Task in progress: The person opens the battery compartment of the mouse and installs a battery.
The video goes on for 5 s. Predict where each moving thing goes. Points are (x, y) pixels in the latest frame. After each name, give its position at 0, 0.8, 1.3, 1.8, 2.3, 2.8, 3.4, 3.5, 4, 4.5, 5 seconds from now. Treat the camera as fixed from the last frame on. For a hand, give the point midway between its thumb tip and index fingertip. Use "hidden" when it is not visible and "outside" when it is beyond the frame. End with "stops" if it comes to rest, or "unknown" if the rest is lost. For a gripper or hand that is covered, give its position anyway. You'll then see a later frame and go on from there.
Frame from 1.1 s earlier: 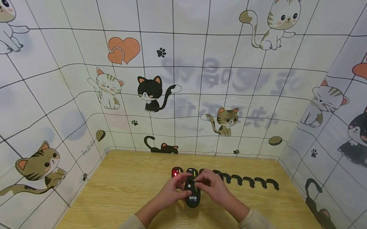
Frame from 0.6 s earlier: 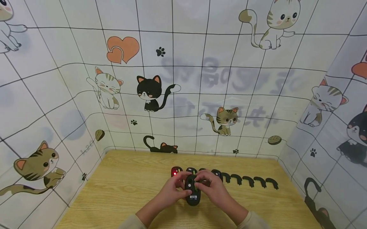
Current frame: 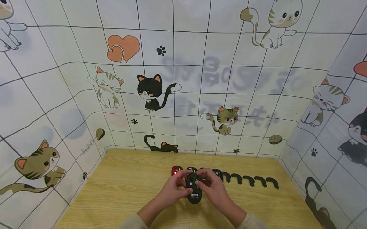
black wireless mouse: (194, 188) (194, 188) (194, 190) (193, 189) (194, 189) (194, 188) (187, 184) (184, 184) (174, 178) (164, 175) (160, 174)
green battery: hidden hidden (197, 185) (196, 184) (197, 183) (197, 183) (190, 179) (187, 179) (177, 173) (166, 170) (163, 169)
left hand: (196, 182) (196, 183) (196, 183) (195, 182) (195, 181) (196, 188) (189, 184) (187, 184) (175, 178) (166, 175) (161, 174)
right hand: (198, 179) (198, 178) (197, 178) (195, 185) (197, 188) (197, 188) (191, 184) (188, 183) (177, 179) (167, 176) (163, 175)

